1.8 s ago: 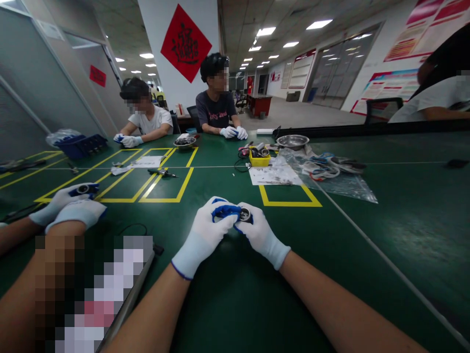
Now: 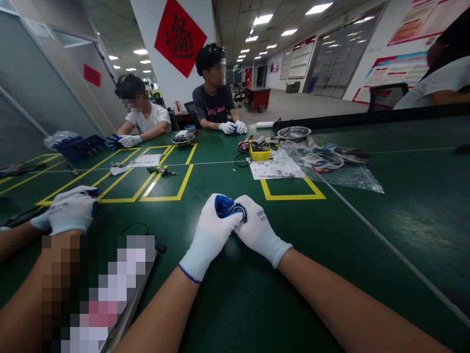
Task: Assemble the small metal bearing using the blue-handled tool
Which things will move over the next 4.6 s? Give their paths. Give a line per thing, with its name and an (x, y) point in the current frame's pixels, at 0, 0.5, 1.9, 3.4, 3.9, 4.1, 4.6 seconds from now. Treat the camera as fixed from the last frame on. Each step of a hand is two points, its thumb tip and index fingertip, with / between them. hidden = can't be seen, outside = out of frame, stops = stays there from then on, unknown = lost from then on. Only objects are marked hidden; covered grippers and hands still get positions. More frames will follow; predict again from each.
left hand: (239, 214)/(232, 207) (217, 213)/(213, 216) (229, 216)/(229, 215) (235, 207)/(237, 197) (237, 211)/(240, 207) (238, 213)/(241, 211) (235, 215)/(235, 214)

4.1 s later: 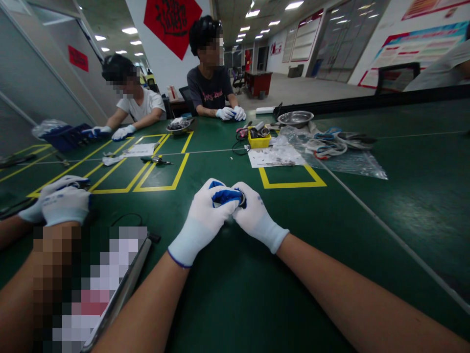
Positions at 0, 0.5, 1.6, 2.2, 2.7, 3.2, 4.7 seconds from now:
left hand: (234, 202)/(238, 200) (231, 204)/(231, 203) (213, 211)/(203, 217) (213, 214)/(208, 216) (223, 194)/(223, 196) (226, 195)/(223, 199) (223, 196)/(222, 193)

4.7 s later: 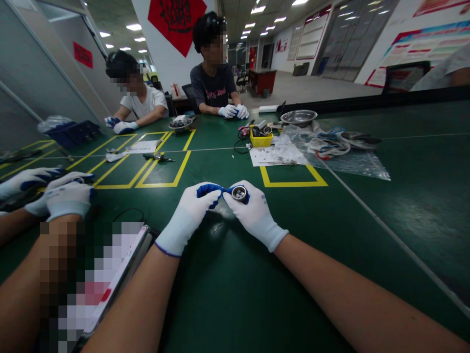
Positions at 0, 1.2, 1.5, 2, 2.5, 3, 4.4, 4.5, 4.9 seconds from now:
left hand: (223, 194)/(222, 191) (231, 194)/(230, 189) (230, 194)/(229, 187) (230, 195)/(230, 189) (229, 191)/(224, 192) (230, 192)/(226, 194) (222, 193)/(222, 188) (219, 197)/(221, 194) (222, 206)/(221, 205)
right hand: (224, 194)/(229, 197) (229, 190)/(232, 193) (229, 190)/(232, 193) (227, 191)/(229, 194) (225, 195)/(223, 186) (226, 195)/(225, 192) (226, 193)/(228, 194) (227, 191)/(230, 192) (229, 189)/(233, 188)

